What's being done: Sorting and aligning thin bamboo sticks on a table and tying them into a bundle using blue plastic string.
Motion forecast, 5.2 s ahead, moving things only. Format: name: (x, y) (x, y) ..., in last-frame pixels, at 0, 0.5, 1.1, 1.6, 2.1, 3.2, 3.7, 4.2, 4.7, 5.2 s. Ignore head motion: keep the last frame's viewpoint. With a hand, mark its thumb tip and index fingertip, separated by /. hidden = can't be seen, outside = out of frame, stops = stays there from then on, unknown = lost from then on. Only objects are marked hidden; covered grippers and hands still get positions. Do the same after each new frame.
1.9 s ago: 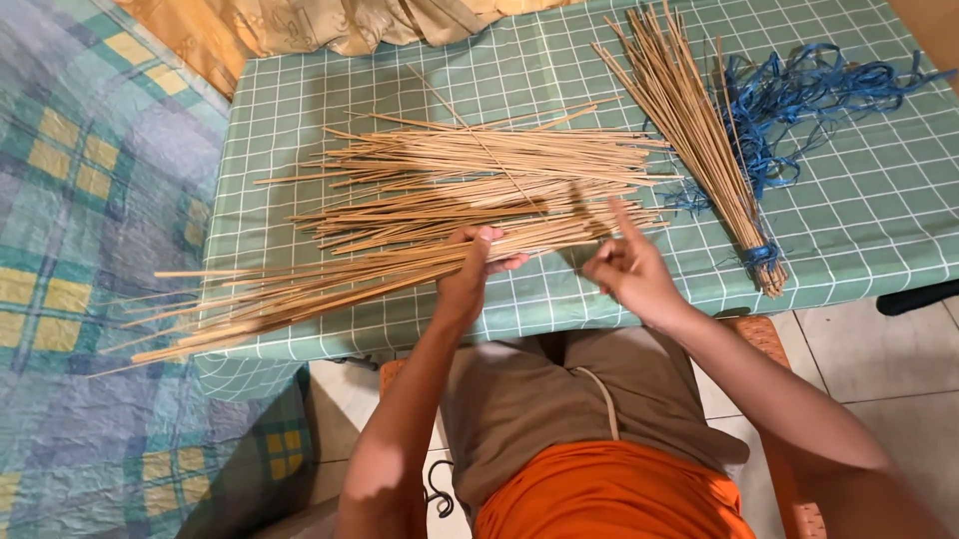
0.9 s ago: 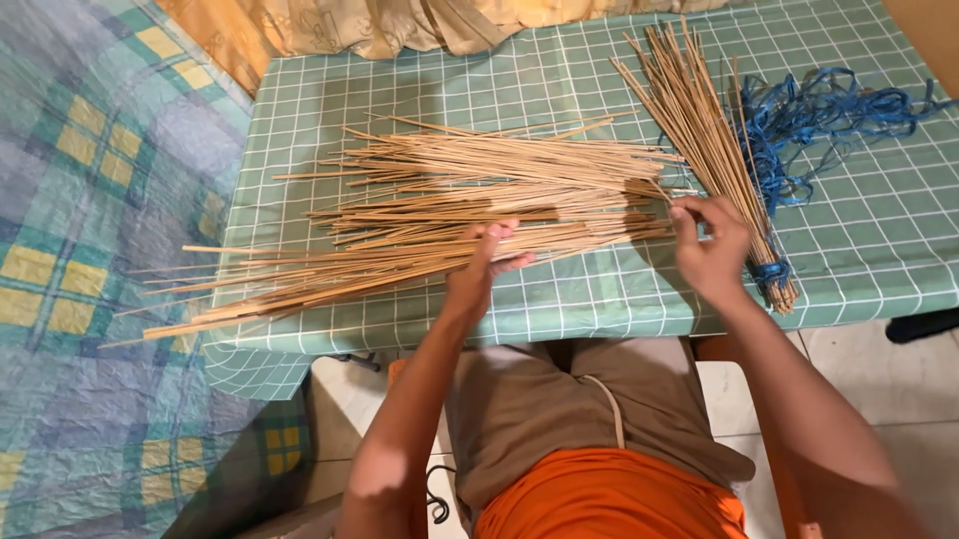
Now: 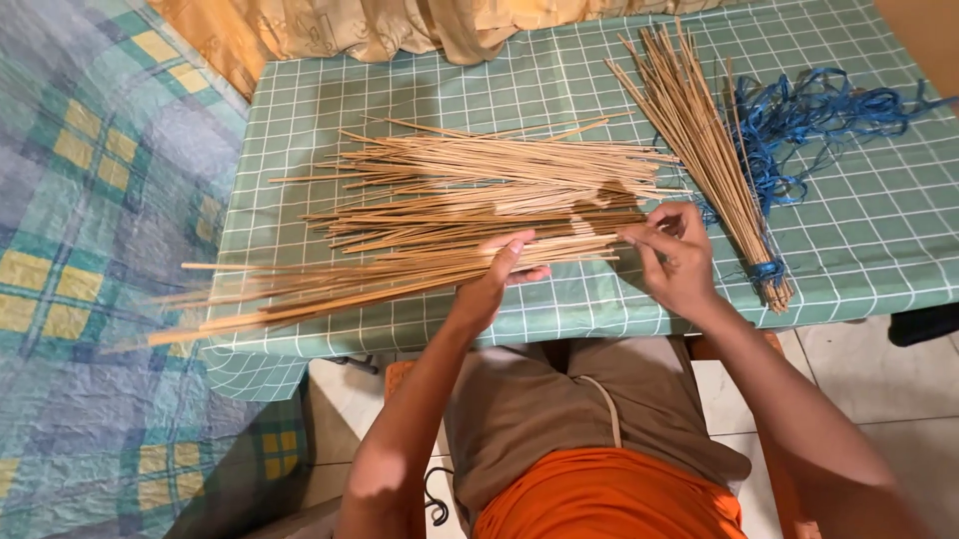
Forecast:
untied bunch of thin bamboo sticks: (408, 271) (413, 270) (412, 267) (406, 267) (405, 265) (395, 308) (395, 341) (387, 288) (402, 244) (398, 245)
left hand: (518, 245)/(530, 233) (518, 250)/(530, 242) (504, 239)/(517, 237) (502, 234)/(521, 233) (510, 234)/(508, 208) (479, 268)/(489, 270) (460, 303)/(479, 306) (458, 256)/(469, 259) (497, 212)/(508, 215) (478, 214)/(500, 227)
right hand: (635, 232)/(626, 233) (642, 224)/(637, 211) (629, 236)/(618, 224) (627, 233)/(627, 233) (641, 222)/(637, 224) (631, 247)/(611, 237) (613, 274)/(610, 246) (597, 274)/(631, 208) (590, 280)/(616, 201) (595, 226)/(594, 216)

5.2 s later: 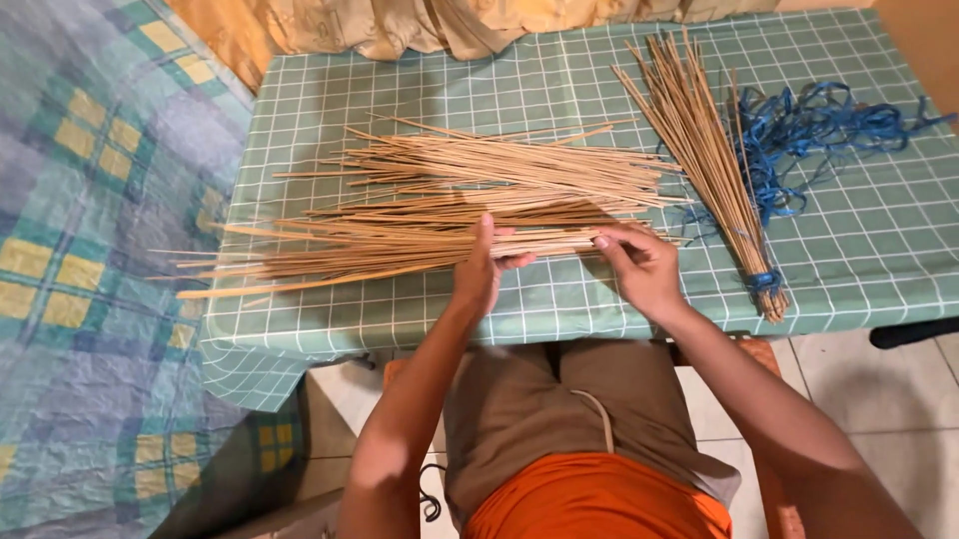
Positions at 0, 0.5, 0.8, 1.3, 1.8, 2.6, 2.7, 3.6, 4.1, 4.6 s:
untied bunch of thin bamboo sticks: (405, 253) (407, 250) (409, 248) (415, 249) (411, 246) (404, 259) (402, 256) (408, 277) (416, 274) (419, 274)
left hand: (485, 224)/(506, 237) (491, 224)/(512, 225) (501, 228)/(518, 233) (521, 230)/(534, 218) (522, 234)/(542, 232) (482, 225)/(502, 224) (482, 225)/(499, 223) (514, 239)/(527, 250) (509, 236)/(536, 260) (529, 242)/(545, 234)
right hand: (601, 240)/(599, 230) (625, 237)/(625, 234) (660, 218)/(655, 213) (669, 211)/(663, 210) (613, 261)/(586, 249) (647, 221)/(672, 184) (649, 224)/(664, 190) (594, 277)/(608, 214) (609, 252)/(613, 220) (612, 249)/(612, 237)

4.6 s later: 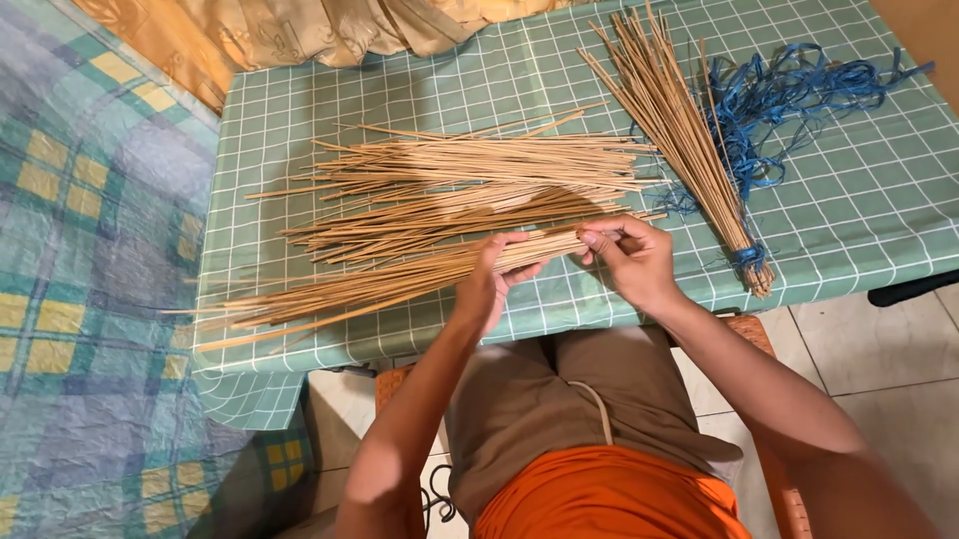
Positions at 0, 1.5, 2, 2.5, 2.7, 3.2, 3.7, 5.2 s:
untied bunch of thin bamboo sticks: (393, 281) (395, 261) (391, 261) (383, 267) (379, 270) (384, 271) (379, 269) (383, 281)
left hand: (501, 238)/(518, 227) (488, 228)/(508, 216) (489, 230)/(503, 213) (494, 235)/(503, 219) (497, 237)/(500, 216) (492, 235)/(504, 237) (463, 223)/(474, 222) (484, 230)/(498, 234)
right hand: (585, 236)/(583, 224) (627, 203)/(625, 201) (658, 181)/(643, 184) (646, 188)/(635, 187) (609, 219)/(597, 220) (600, 236)/(581, 232) (604, 222)/(616, 197) (574, 263)/(591, 198)

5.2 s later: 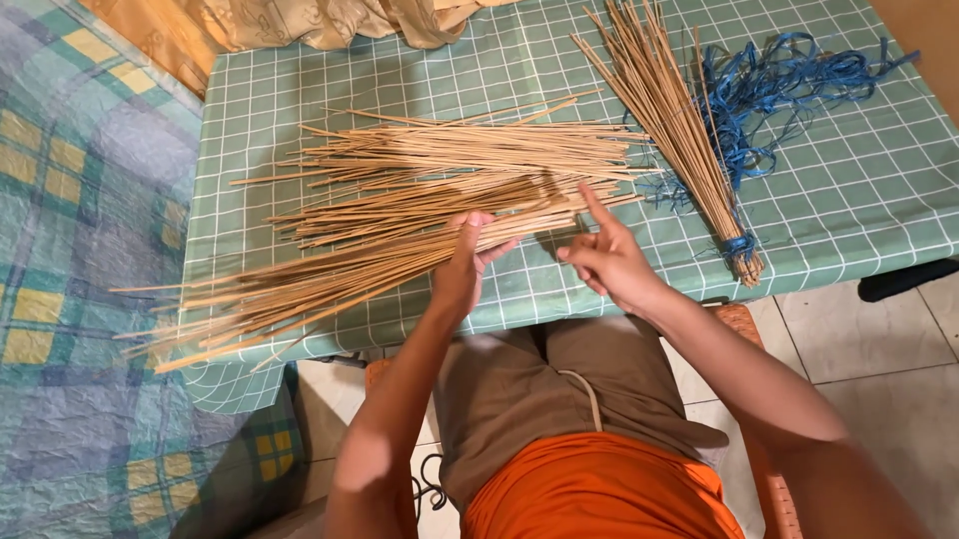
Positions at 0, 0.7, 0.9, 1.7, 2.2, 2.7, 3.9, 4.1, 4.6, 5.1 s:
untied bunch of thin bamboo sticks: (372, 269) (383, 261) (378, 263) (381, 252) (363, 260) (394, 257) (434, 237) (430, 236) (422, 236) (445, 233)
left hand: (475, 218)/(489, 223) (487, 221)/(502, 233) (486, 224)/(501, 232) (478, 221)/(498, 233) (511, 230)/(527, 240) (526, 241)/(541, 239) (481, 218)/(510, 212) (478, 217)/(501, 216) (437, 208)/(462, 208) (445, 210)/(469, 192)
right hand: (565, 252)/(583, 187) (584, 216)/(580, 188) (581, 217)/(577, 181) (581, 221)/(567, 208) (555, 255)/(552, 219) (576, 258)/(586, 262) (605, 230)/(617, 232) (611, 232)/(617, 223) (616, 212)/(616, 199) (657, 178)/(653, 181)

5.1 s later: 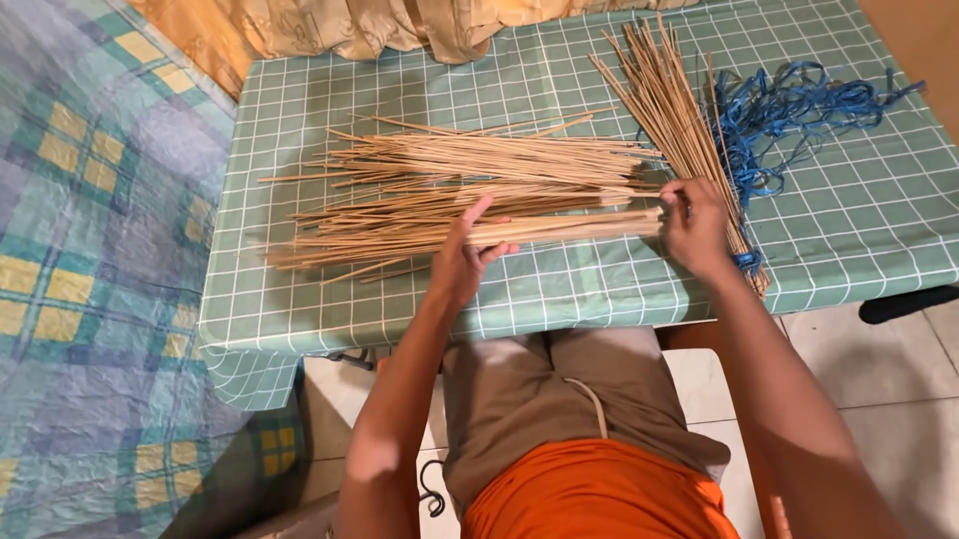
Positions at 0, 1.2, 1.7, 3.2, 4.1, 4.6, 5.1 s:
untied bunch of thin bamboo sticks: (462, 237) (440, 236) (451, 236) (443, 235) (453, 240) (451, 237) (445, 236)
left hand: (464, 213)/(487, 199) (460, 210)/(485, 216) (465, 210)/(487, 205) (468, 211)/(484, 217) (481, 219)/(498, 204) (485, 214)/(499, 199) (495, 226)/(509, 219)
right hand: (668, 194)/(664, 197) (646, 219)/(637, 182) (640, 220)/(637, 207) (639, 211)/(632, 187) (681, 183)/(680, 184) (649, 200)/(649, 197) (636, 232)/(630, 223)

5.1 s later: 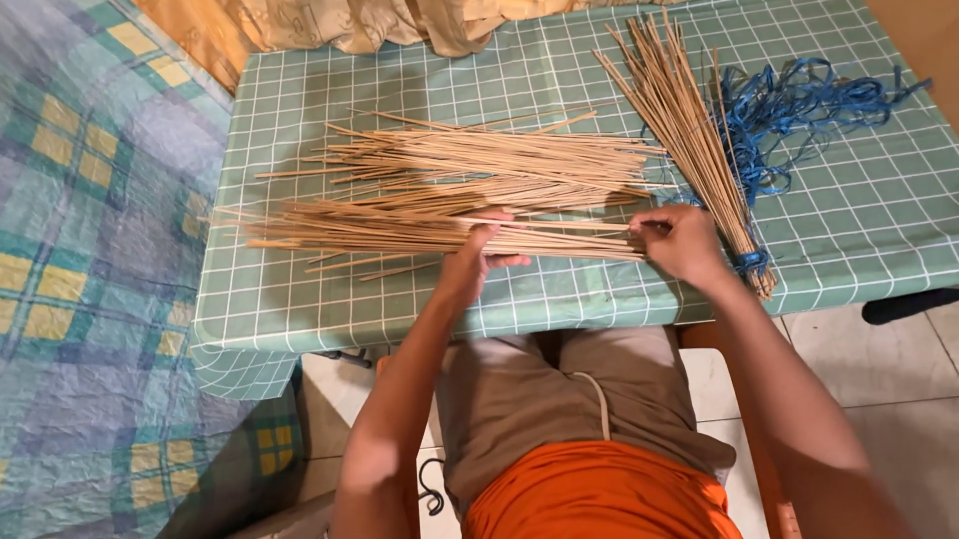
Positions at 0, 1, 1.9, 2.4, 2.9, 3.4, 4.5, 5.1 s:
untied bunch of thin bamboo sticks: (444, 235) (435, 236) (431, 248) (439, 257) (440, 248) (411, 241) stops
left hand: (495, 225)/(509, 218) (465, 216)/(474, 197) (466, 225)/(486, 224) (501, 237)/(521, 224) (488, 225)/(514, 224) (456, 214)/(480, 209) (482, 215)/(489, 191) (478, 214)/(489, 197)
right hand: (637, 231)/(631, 222) (656, 194)/(639, 182) (608, 175)/(593, 184) (605, 196)/(578, 229) (571, 203)/(567, 213) (614, 143)/(612, 143) (664, 175)/(659, 175) (668, 172)/(662, 174)

